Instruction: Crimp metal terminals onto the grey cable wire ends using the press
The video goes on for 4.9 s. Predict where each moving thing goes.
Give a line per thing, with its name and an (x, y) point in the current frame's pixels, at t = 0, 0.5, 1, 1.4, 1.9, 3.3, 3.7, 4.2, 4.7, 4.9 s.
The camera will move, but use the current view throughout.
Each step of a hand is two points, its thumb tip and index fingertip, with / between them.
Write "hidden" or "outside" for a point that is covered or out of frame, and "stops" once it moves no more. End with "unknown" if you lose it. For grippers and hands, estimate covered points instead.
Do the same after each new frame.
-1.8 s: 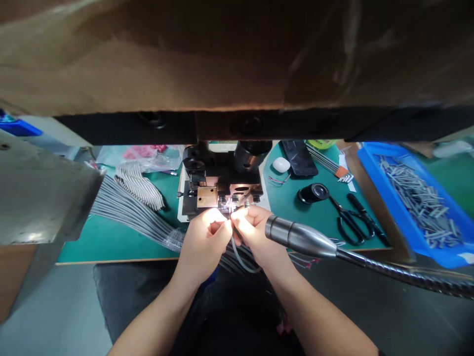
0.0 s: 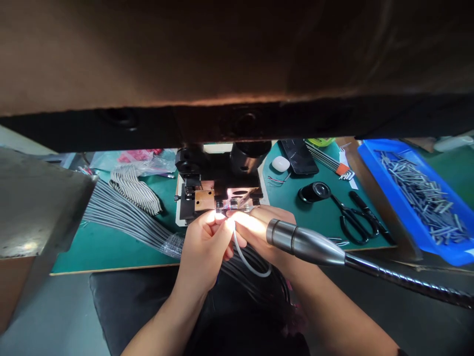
grey cable: (244, 259) (239, 254) (238, 250) (237, 250) (243, 238) (317, 284) stops
small pink connector: hidden hidden hidden hidden hidden hidden (210, 245) (229, 226) (229, 207) (229, 205)
left hand: (232, 218)/(234, 229) (231, 220)/(233, 235) (231, 220)/(233, 234) (232, 220)/(234, 233) (230, 236)/(233, 250) (167, 191)/(166, 190) (205, 254)/(203, 256) (222, 238)/(218, 236) (212, 234)/(215, 242) (213, 235)/(215, 242)
right hand: (234, 223)/(239, 233) (260, 250)/(239, 243) (259, 255)/(241, 248) (258, 259)/(244, 255) (252, 267)/(250, 271) unknown

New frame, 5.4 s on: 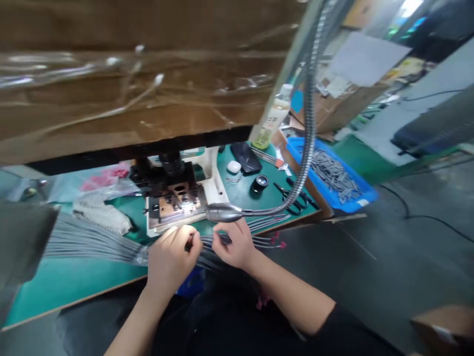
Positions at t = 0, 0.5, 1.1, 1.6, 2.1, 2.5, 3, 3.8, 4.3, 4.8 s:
grey cable: hidden (266, 227) (253, 238) (196, 237) (185, 228) (187, 229) (189, 222) (196, 232) stops
left hand: (197, 233)/(197, 237) (247, 228)/(246, 231) (246, 249)/(250, 242) (193, 240)/(193, 239) (183, 232)/(182, 236) (184, 226)/(183, 235) (189, 227)/(189, 235) (194, 219)/(196, 227) (193, 217)/(197, 224) (191, 215)/(195, 222)
right hand: (218, 231)/(214, 227) (263, 250)/(259, 242) (259, 242)/(254, 238) (203, 235)/(202, 230) (188, 240)/(206, 250) (189, 239)/(198, 252) (193, 224)/(194, 227) (184, 207)/(199, 225) (197, 216)/(199, 217) (196, 216)/(194, 215)

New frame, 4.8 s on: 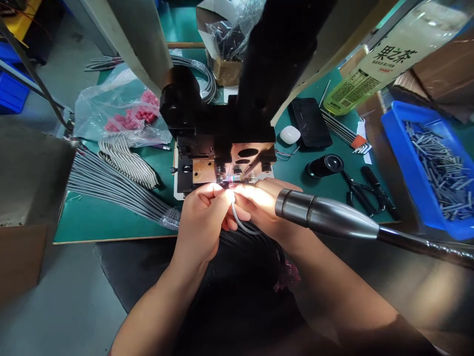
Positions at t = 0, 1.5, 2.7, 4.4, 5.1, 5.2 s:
grey cable: (238, 220) (238, 218) (237, 213) (335, 254) stops
small pink connector: hidden hidden hidden (159, 123) (215, 214) (219, 212)
left hand: (230, 193)/(235, 205) (233, 191)/(239, 205) (234, 191)/(238, 208) (155, 121)/(156, 129) (212, 220)/(212, 217) (213, 215)/(215, 211)
right hand: (235, 195)/(232, 192) (238, 201)/(235, 196) (260, 230)/(240, 225) (242, 327)/(232, 314) (220, 218)/(215, 217) (224, 214)/(220, 212)

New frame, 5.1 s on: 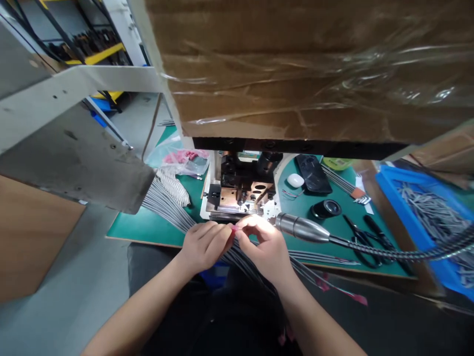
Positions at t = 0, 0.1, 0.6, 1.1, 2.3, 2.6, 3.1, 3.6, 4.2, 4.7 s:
grey cable: hidden hidden hidden hidden (330, 263) (326, 266) (292, 264) (255, 228) (253, 226) (247, 223)
small pink connector: (235, 228) (237, 228) (246, 210) (242, 208) hidden hidden hidden hidden hidden hidden
left hand: (230, 234)/(232, 230) (231, 230)/(235, 226) (229, 226)/(232, 224) (230, 226)/(232, 228) (306, 254)/(305, 259) (306, 253)/(305, 259) (290, 267)/(294, 264) (252, 232)/(252, 235) (255, 227)/(250, 232) (248, 224)/(243, 231)
right hand: (238, 231)/(235, 229) (241, 229)/(238, 227) (253, 215)/(249, 210) (248, 210)/(262, 221) (308, 301)/(309, 302) (339, 270)/(330, 264) (292, 270)/(297, 276) (253, 234)/(253, 244) (251, 231)/(256, 243) (248, 231)/(256, 241)

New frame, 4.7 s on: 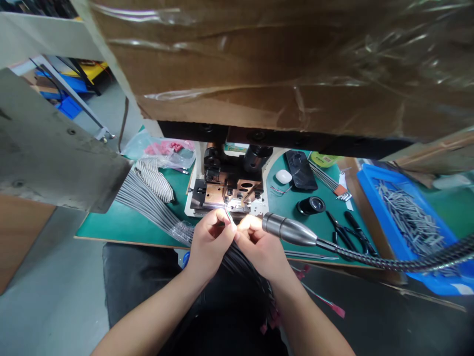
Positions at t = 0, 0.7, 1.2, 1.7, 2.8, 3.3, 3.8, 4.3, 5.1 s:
grey cable: (233, 222) (233, 216) (234, 229) (235, 231) (234, 230) (233, 227) stops
left hand: (233, 223)/(228, 231) (230, 221)/(232, 233) (233, 216)/(234, 226) (234, 215)/(234, 225) (233, 215)/(233, 224) (233, 213)/(234, 224) stops
right hand: (234, 230)/(241, 240) (234, 215)/(235, 225) (234, 208)/(241, 229) (233, 207)/(236, 225) unknown

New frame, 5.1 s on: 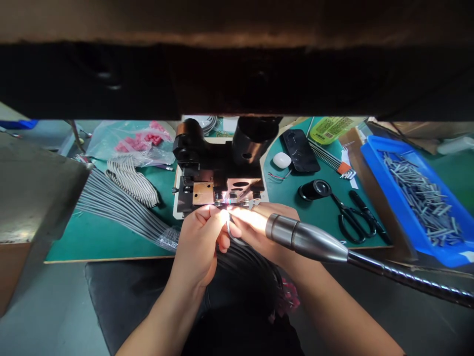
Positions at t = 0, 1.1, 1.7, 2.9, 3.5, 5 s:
grey cable: (229, 227) (228, 228) (228, 227) (255, 282) (306, 298) hidden
small pink connector: (226, 197) (226, 197) (226, 197) (265, 266) (335, 323) hidden
left hand: (228, 212)/(231, 226) (227, 212)/(231, 226) (227, 211)/(230, 226) (229, 274)/(229, 277) (284, 271)/(295, 256) (152, 177)/(161, 174)
right hand: (235, 221)/(235, 222) (236, 222)/(237, 228) (238, 221)/(237, 227) (259, 277)/(258, 281) (309, 307)/(281, 304) unknown

